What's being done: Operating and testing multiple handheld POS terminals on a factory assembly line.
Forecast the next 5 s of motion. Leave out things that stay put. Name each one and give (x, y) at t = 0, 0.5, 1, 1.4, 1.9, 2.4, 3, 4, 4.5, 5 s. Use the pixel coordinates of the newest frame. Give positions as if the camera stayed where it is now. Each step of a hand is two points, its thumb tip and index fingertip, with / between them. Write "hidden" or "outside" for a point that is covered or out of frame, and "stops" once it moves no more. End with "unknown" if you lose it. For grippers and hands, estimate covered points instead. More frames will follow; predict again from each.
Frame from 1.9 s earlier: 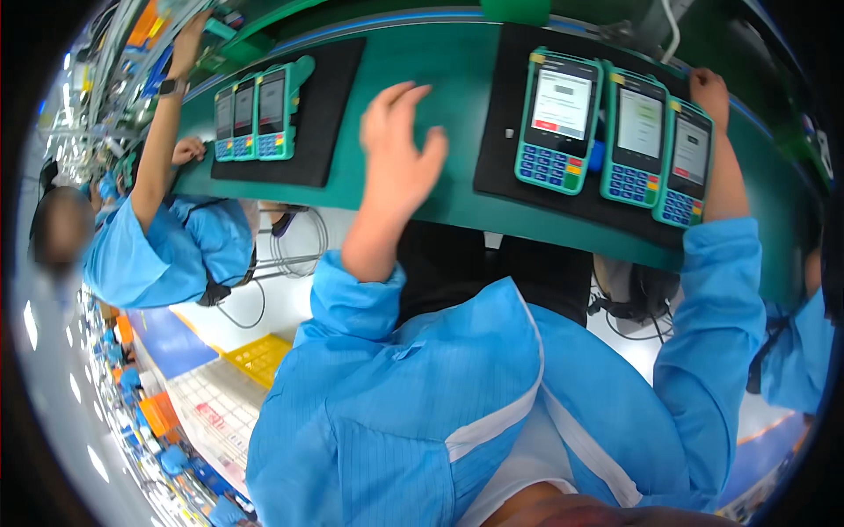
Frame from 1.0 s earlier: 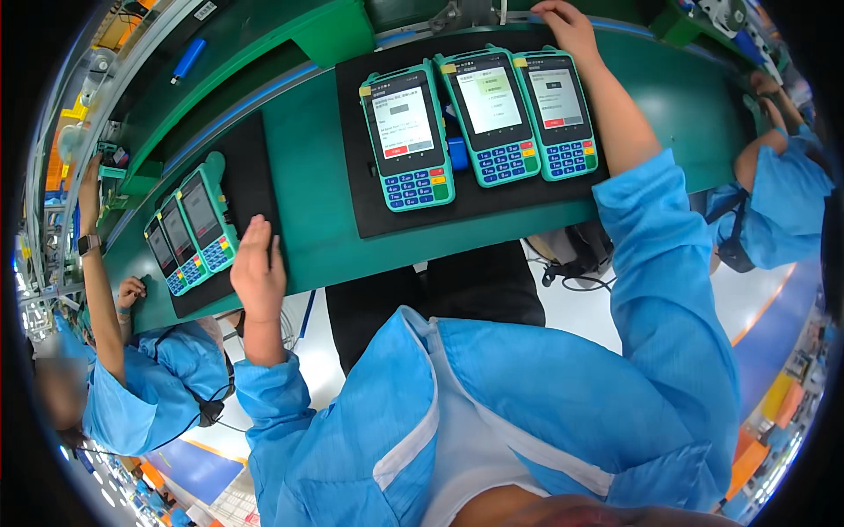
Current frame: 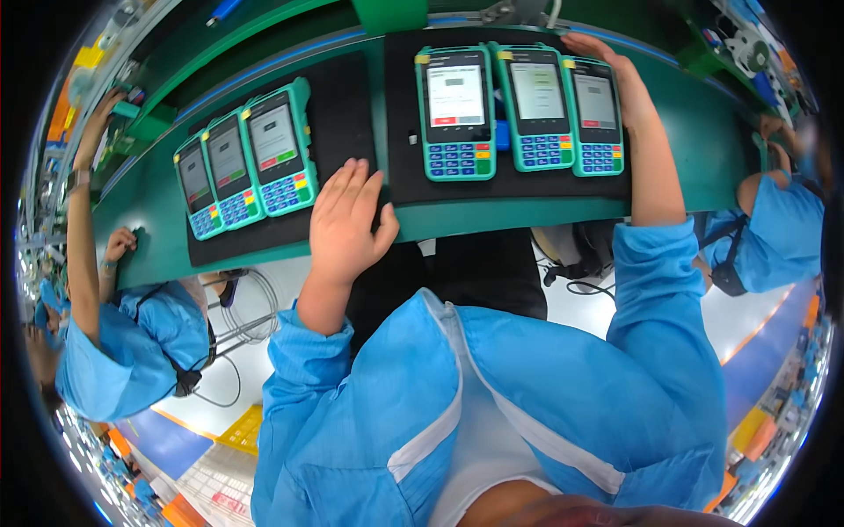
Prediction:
left hand: (381, 206)/(380, 175) (302, 184)/(292, 158) (245, 203)/(233, 179) (219, 212)/(206, 192) (201, 192)/(190, 171) (221, 177)/(214, 153) (277, 156)/(273, 126) (166, 225)/(176, 211) stops
right hand: (603, 60)/(571, 36) (619, 51)/(589, 42) (618, 51)/(590, 44) (617, 50)/(592, 44) (616, 51)/(592, 44) (616, 50)/(591, 43) (615, 50)/(591, 43) (604, 90)/(588, 43) (615, 120)/(614, 54) (536, 109)/(563, 41)

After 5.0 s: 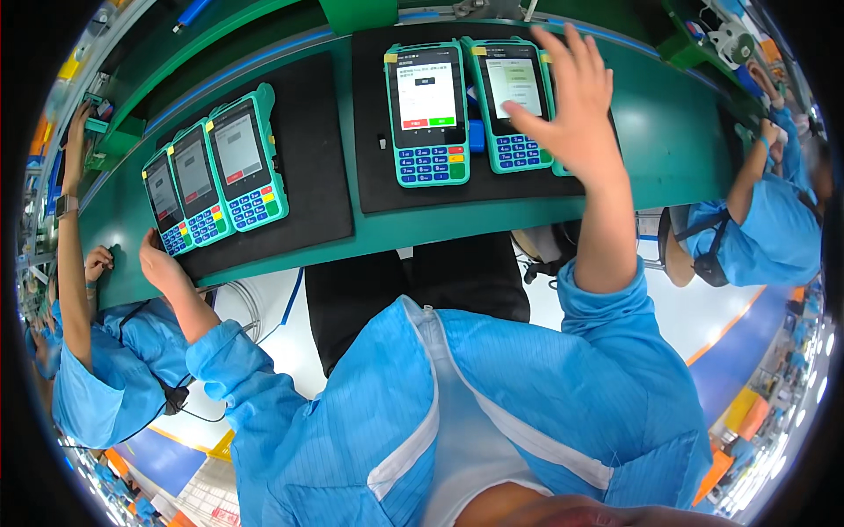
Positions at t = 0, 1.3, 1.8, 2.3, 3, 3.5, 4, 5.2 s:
black mat with three green POS terminals: (243, 171) (437, 133) (454, 133) stops
left hand: (144, 242)/(151, 229) (276, 147)/(288, 149) (304, 152)/(313, 148) (344, 149)/(332, 116) (439, 126)/(424, 86) (420, 127)/(403, 89) (483, 168)/(492, 135) (444, 133)/(421, 92)
right hand: (509, 108)/(538, 34) (544, 37)/(539, 13) (523, 24)/(530, 24) (532, 24)/(531, 15) stops

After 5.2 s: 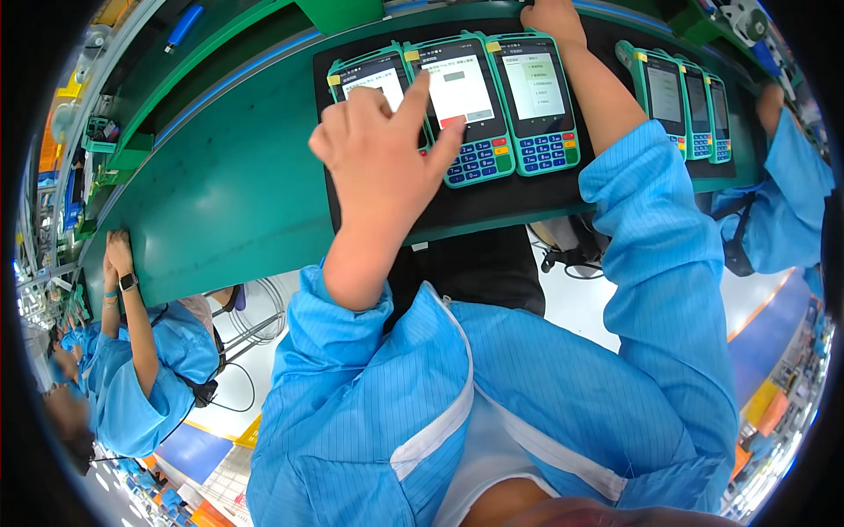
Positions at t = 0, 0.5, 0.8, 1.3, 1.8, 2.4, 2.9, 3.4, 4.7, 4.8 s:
left hand: (448, 126)/(421, 86) (402, 131)/(382, 101) (467, 133)/(454, 102) (485, 128)/(462, 87) (448, 122)/(424, 80) (428, 134)/(411, 100) (476, 131)/(462, 98) (460, 117)/(443, 82) (409, 147)/(395, 107) (433, 149)/(421, 109)

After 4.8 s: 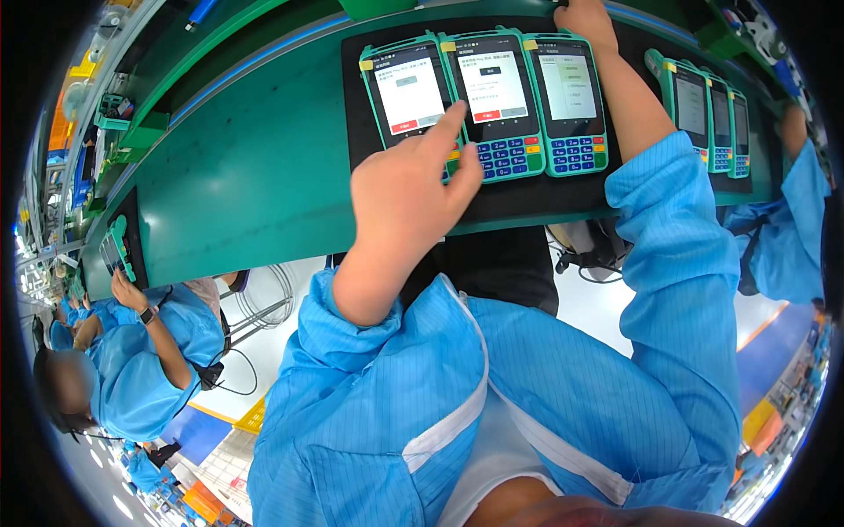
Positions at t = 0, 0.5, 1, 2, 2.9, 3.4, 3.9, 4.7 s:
left hand: (468, 150)/(459, 109) (502, 127)/(485, 86) (432, 130)/(406, 95) (486, 158)/(468, 121) (494, 179)/(477, 138) stops

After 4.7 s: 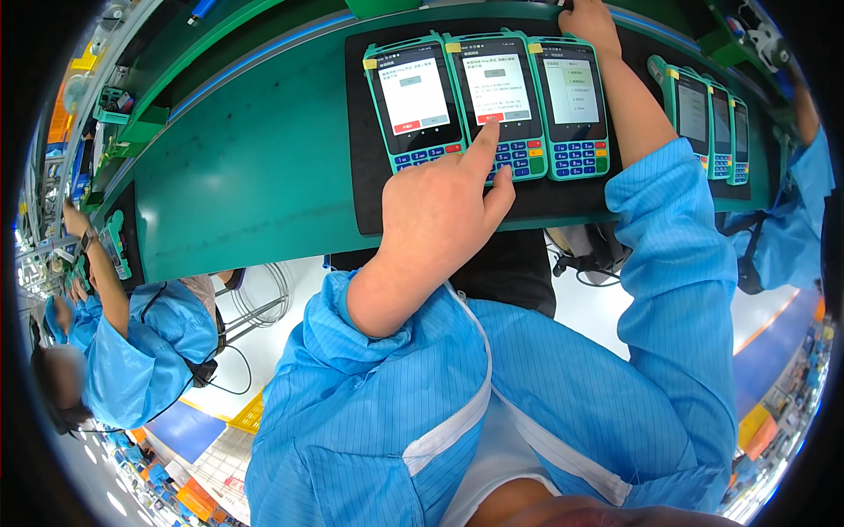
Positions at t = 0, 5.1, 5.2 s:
left hand: (499, 174)/(484, 130) (418, 160)/(399, 124) unknown

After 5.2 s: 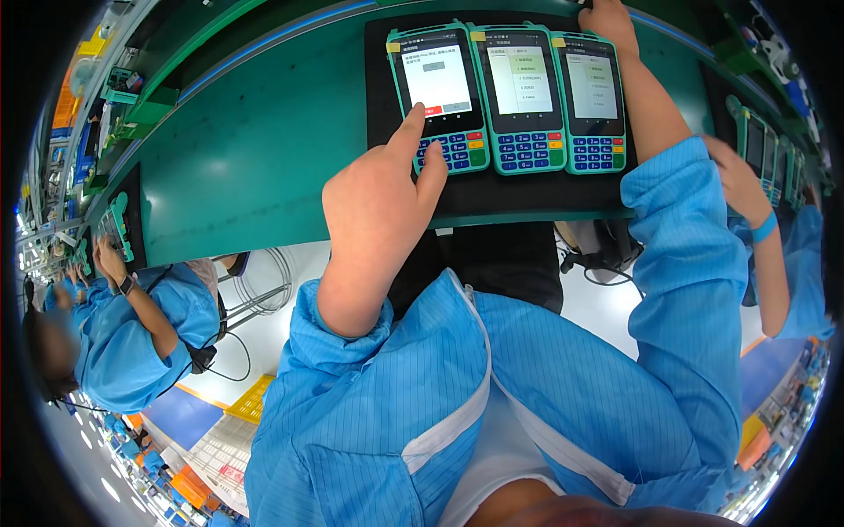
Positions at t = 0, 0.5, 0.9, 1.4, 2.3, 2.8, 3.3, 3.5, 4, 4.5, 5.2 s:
black mat with three green POS terminals: (123, 227) (123, 227) (123, 227) (123, 227) (123, 227) (123, 227) (189, 181) (236, 172) (244, 191) (234, 199) (234, 199)

